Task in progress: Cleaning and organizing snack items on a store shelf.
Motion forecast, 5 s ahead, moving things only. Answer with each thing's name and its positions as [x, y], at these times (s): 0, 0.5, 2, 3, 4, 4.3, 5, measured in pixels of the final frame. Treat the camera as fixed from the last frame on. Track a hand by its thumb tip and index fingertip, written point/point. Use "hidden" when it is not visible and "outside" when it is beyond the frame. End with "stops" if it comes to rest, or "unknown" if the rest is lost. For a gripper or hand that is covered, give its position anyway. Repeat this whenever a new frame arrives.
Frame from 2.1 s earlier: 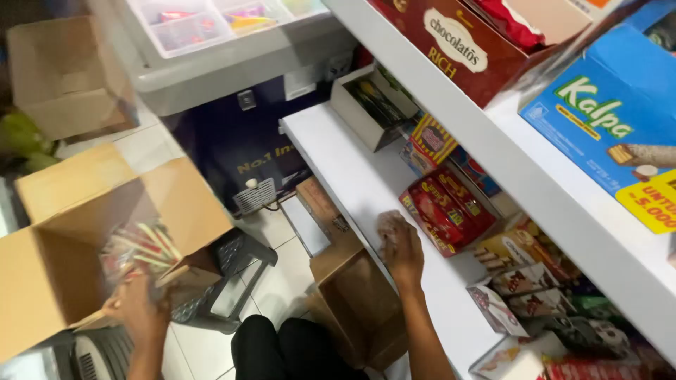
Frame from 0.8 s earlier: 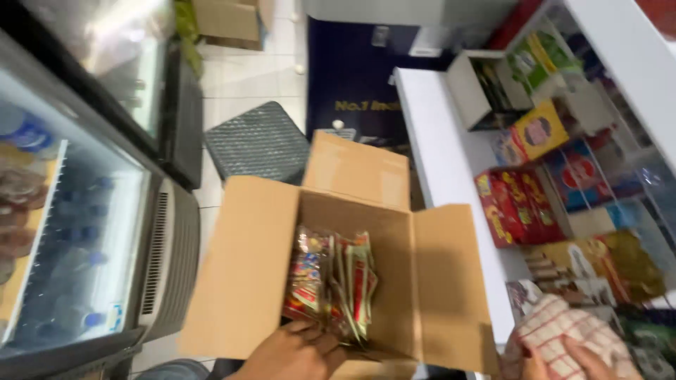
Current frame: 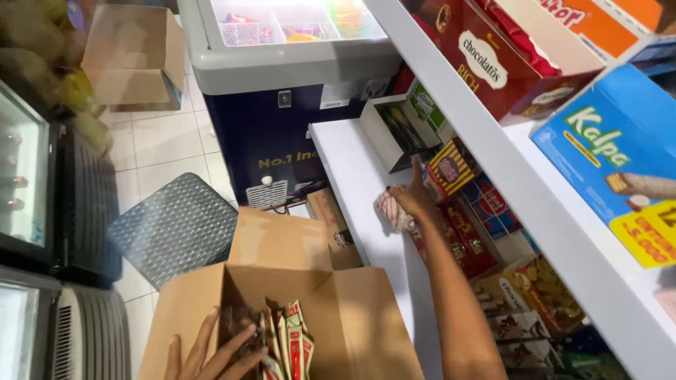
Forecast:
open cardboard box of snack packets: [283, 327] hidden [300, 359] [308, 345] [304, 371] stops
red and white checkered cloth: [393, 209] [396, 182] [440, 315] [395, 371] [389, 282] [331, 312] [353, 299]
Kwaci sunflower seed packet: hidden hidden hidden hidden [351, 307] [330, 265] [323, 265]
right hand: [390, 191]/[418, 158] [396, 162]/[424, 146] [445, 289]/[441, 277] outside/[388, 367] [388, 284]/[409, 256] [340, 317]/[351, 290] [354, 315]/[347, 289]

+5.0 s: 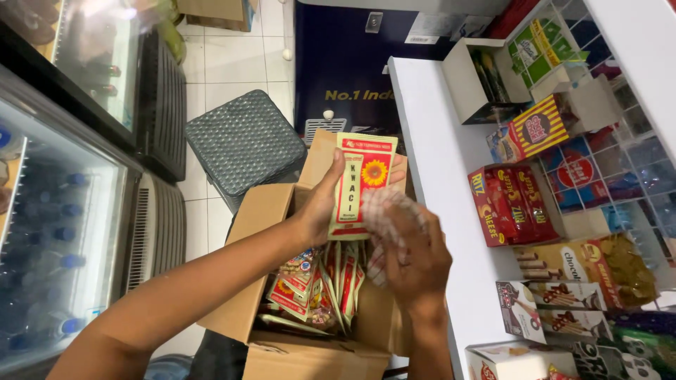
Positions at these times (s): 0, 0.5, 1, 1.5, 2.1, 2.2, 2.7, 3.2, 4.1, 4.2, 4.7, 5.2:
red and white checkered cloth: [387, 222] [433, 227] [384, 203] [417, 213] [362, 204] [359, 209] [388, 222] [403, 216] [391, 222] [364, 238] [363, 238] [375, 235]
Kwaci sunflower seed packet: [362, 186] [365, 190] [377, 192] [369, 205] [361, 185] [358, 182] [363, 174] [388, 187] [366, 195] [363, 190] [380, 195] [378, 204]
left hand: [337, 145]/[393, 159] [351, 156]/[379, 157] [362, 166]/[390, 170] [352, 166]/[370, 169] [345, 161]/[387, 173] [346, 163]/[387, 175] [344, 156]/[381, 155] [365, 190]/[361, 156] [346, 164]/[386, 178] [343, 163]/[386, 171] [359, 172]/[398, 190] [364, 185]/[390, 189]
right hand: [384, 240]/[382, 208] [422, 235]/[445, 201] [381, 218]/[394, 191] [412, 213]/[429, 184] [361, 223]/[366, 195] [358, 228]/[355, 205] [386, 235]/[382, 212] [368, 225]/[398, 199] [375, 231]/[394, 202] [351, 254]/[367, 223] [365, 249]/[359, 224] [371, 245]/[371, 223]

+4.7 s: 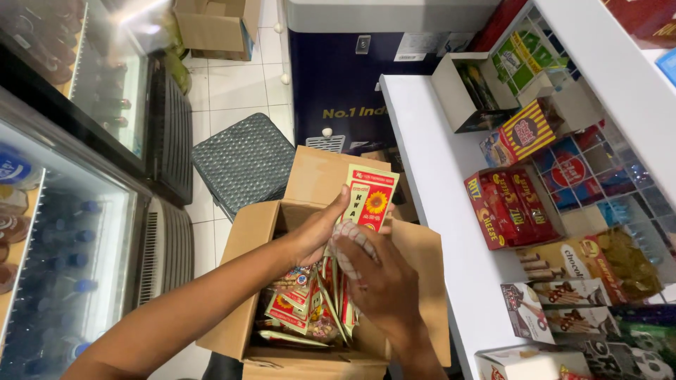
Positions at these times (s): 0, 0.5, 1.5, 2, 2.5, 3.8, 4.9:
open cardboard box of snack packets: [322, 285] [322, 285] [313, 252] [363, 151] [367, 185] [325, 217] [343, 152]
red and white checkered cloth: [352, 247] [363, 243] [400, 275] [402, 282] [406, 291] [265, 278] [307, 178]
Kwaci sunflower seed packet: [367, 206] [366, 215] [389, 241] [385, 251] [381, 265] [284, 256] [342, 159]
left hand: [344, 186]/[383, 200] [351, 198]/[377, 200] [305, 185]/[303, 166] [362, 131]/[362, 126] [378, 139]/[392, 110] [342, 159]/[387, 169] [363, 137]/[399, 143]
right hand: [355, 258]/[346, 234] [359, 254]/[357, 232] [394, 248]/[413, 233] unknown

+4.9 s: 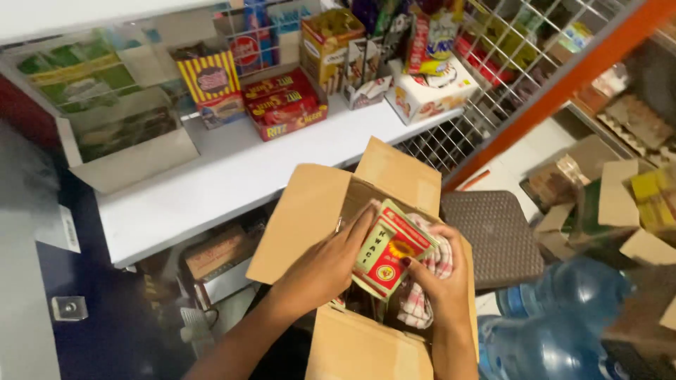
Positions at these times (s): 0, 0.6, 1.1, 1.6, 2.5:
red and white checkered cloth: [428, 280] [352, 241] [334, 275] [353, 263] [363, 210]
Kwaci sunflower seed packet: [391, 251] [341, 236] [330, 234] [328, 229] [334, 212]
left hand: [345, 241]/[365, 191] [338, 212]/[357, 208] [292, 197]/[339, 182] [308, 200]/[338, 195] [309, 201]/[343, 201]
right hand: [407, 259]/[428, 229] [348, 244]/[362, 211] [334, 295]/[320, 283] [327, 293]/[344, 257] [353, 224]/[351, 195]

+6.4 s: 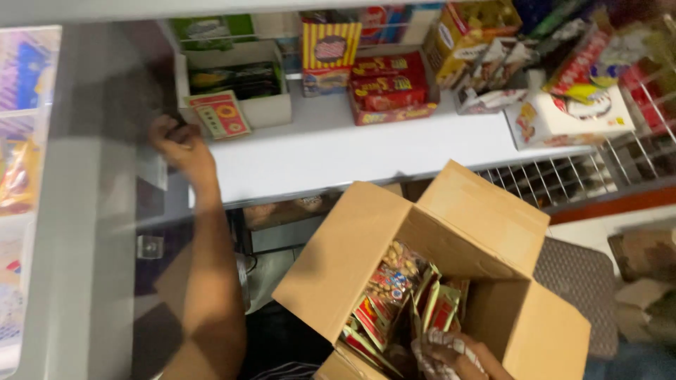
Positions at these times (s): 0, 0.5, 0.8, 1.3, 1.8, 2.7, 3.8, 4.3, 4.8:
red and white checkered cloth: hidden outside [546, 340] [641, 364] [518, 277] [486, 282] [610, 338] [512, 288] [462, 289]
Kwaci sunflower seed packet: hidden hidden hidden [478, 325] [535, 258] [528, 251] [488, 241] [498, 249] [487, 228]
left hand: [191, 129]/[165, 119] [309, 154]/[282, 133] [418, 317]/[427, 313] [469, 299]/[465, 284] [498, 223]/[532, 238] [475, 225]/[518, 240] [476, 237]/[496, 217] [474, 245]/[496, 236] [466, 232]/[483, 215]

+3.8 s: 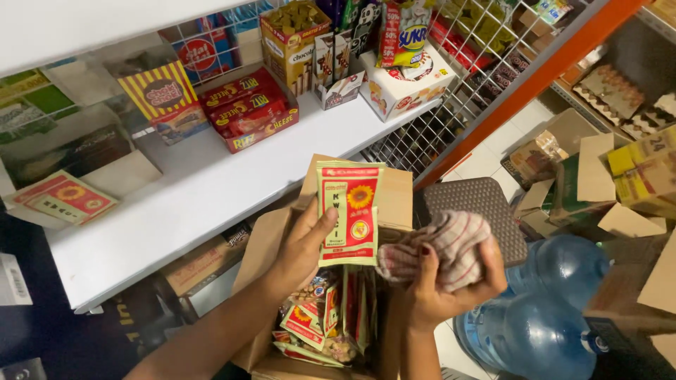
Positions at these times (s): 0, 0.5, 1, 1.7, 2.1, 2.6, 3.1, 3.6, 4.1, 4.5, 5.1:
red and white checkered cloth: [444, 250] [367, 245] [333, 265] [393, 223] [385, 227] [355, 260] [356, 286] [338, 258] stops
Kwaci sunflower seed packet: [349, 213] [362, 216] [344, 203] [363, 232] [353, 216] [352, 229] [356, 231] [76, 205] [63, 219] [66, 214] [80, 205]
left hand: [335, 214]/[350, 190] [338, 222]/[359, 206] [324, 214]/[340, 193] [346, 227]/[371, 206] [333, 222]/[339, 201] [343, 232]/[356, 210] [339, 219]/[331, 172] [51, 204]/[42, 200] [37, 217]/[14, 209] [86, 226]/[11, 225] [80, 231]/[33, 232]
right hand: [408, 242]/[452, 236] [365, 260]/[360, 228] [338, 284]/[318, 255] [382, 232]/[391, 203] [378, 240]/[386, 212] [350, 262]/[360, 239] [354, 260]/[358, 232] [336, 277]/[324, 243] [343, 282]/[325, 246] stops

